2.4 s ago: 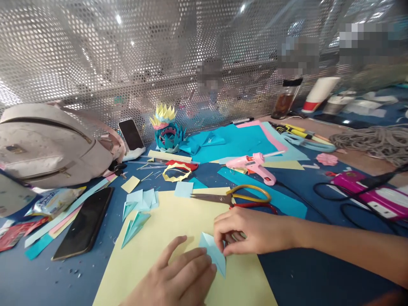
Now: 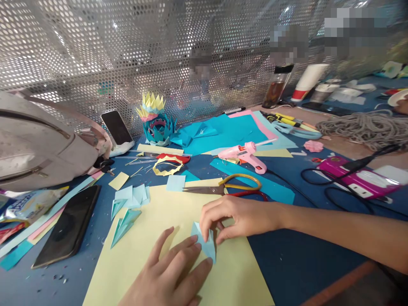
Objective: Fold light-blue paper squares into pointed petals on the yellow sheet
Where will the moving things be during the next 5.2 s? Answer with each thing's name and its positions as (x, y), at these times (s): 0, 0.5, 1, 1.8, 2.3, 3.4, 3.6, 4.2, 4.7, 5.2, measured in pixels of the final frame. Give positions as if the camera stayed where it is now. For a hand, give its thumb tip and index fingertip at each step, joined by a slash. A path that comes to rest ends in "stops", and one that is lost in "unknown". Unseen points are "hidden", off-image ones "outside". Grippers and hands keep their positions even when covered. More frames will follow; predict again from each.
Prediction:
left hand: (203, 291)/(208, 264) (200, 283)/(210, 260) (208, 289)/(215, 253) (211, 304)/(215, 258) (214, 299)/(212, 251) (202, 296)/(207, 259) (198, 284)/(207, 261) (198, 241)/(200, 236) (193, 240)/(199, 234) (188, 242)/(200, 235)
right hand: (212, 251)/(207, 247) (201, 243)/(204, 246) (197, 238)/(197, 237) (202, 234)/(198, 234) (202, 229)/(198, 234) (198, 231)/(197, 236) (203, 236)/(202, 240) (212, 253)/(212, 255) (213, 255)/(213, 257) (214, 258)/(205, 261)

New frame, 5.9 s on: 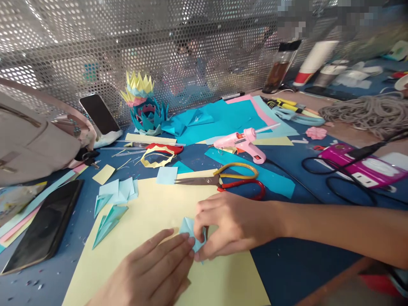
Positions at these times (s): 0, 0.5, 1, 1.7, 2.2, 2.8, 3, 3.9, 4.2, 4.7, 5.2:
left hand: (186, 275)/(195, 257) (182, 278)/(198, 261) (177, 283)/(196, 263) (177, 287)/(199, 265) (184, 284)/(200, 263) (184, 278)/(199, 260) (182, 278)/(200, 260) (190, 282)/(207, 269) (180, 281)/(196, 256) (183, 275)/(198, 258) (186, 274)/(199, 262)
right hand: (207, 259)/(202, 262) (207, 259)/(203, 264) (193, 254)/(195, 245) (192, 253)/(192, 242) (191, 248)/(192, 244) (193, 233)/(189, 234) (193, 232)/(189, 236) (191, 234)/(190, 237) (191, 235)/(190, 236) (189, 235)/(190, 237) (190, 232)/(189, 234)

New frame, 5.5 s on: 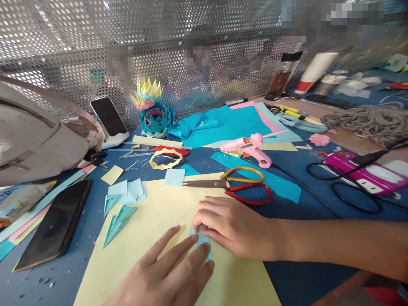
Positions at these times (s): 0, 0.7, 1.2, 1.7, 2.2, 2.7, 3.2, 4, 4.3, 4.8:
light-blue origami paper: (202, 241) (201, 233) (202, 234) (202, 235) (202, 235) (202, 234) (205, 237) (207, 247) (206, 249) (205, 243)
left hand: (201, 275)/(211, 263) (200, 274)/(210, 263) (196, 273)/(209, 263) (198, 291)/(201, 258) (200, 276)/(208, 258) (196, 271)/(208, 257) (196, 282)/(206, 260) (189, 278)/(201, 262) (194, 285)/(210, 262) (203, 290)/(219, 264)
right hand: (201, 229)/(200, 234) (219, 250)/(211, 242) (220, 258)/(212, 248) (226, 274)/(216, 261) (230, 296)/(216, 273) (220, 235)/(210, 234) (215, 228)/(212, 226) (210, 240)/(207, 235) (215, 247)/(217, 251) (208, 244)/(212, 240)

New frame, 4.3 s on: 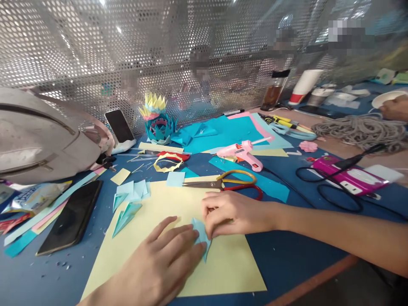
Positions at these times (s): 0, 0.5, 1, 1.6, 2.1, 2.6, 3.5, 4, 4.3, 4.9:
left hand: (190, 265)/(204, 249) (198, 273)/(212, 251) (197, 269)/(212, 249) (195, 265)/(211, 248) (196, 266)/(211, 250) (195, 266)/(208, 258) (194, 262)/(209, 251) (194, 259)/(209, 250) (197, 269)/(209, 255) (192, 291)/(204, 257)
right hand: (209, 235)/(210, 240) (203, 235)/(207, 232) (206, 231)/(208, 232) (206, 233)/(209, 231) (205, 233)/(207, 230) (205, 235)/(208, 230) (209, 243)/(209, 243) (218, 242)/(208, 235) (211, 237)/(207, 232) (202, 238)/(204, 236)

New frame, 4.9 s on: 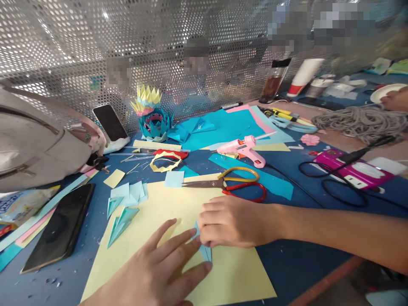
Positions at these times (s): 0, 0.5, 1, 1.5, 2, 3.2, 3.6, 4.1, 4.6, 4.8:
light-blue origami paper: (205, 246) (204, 244) (202, 238) (203, 239) (214, 246) (224, 254) (224, 255) (226, 255) (225, 252) (222, 247)
left hand: (198, 305)/(209, 264) outside/(207, 260) (201, 300)/(211, 259) (197, 280)/(209, 263) (203, 298)/(208, 271) (209, 285)/(217, 267) (208, 277)/(218, 262) (206, 280)/(215, 260) (205, 276)/(214, 256) (205, 283)/(214, 254)
right hand: (206, 244)/(208, 241) (205, 248)/(202, 242) (206, 245)/(209, 242) (215, 238)/(211, 232) (219, 256)/(224, 241) (221, 274)/(225, 244) (224, 253)/(225, 240) (220, 235)/(227, 239) (216, 231)/(225, 234) (216, 231)/(224, 231)

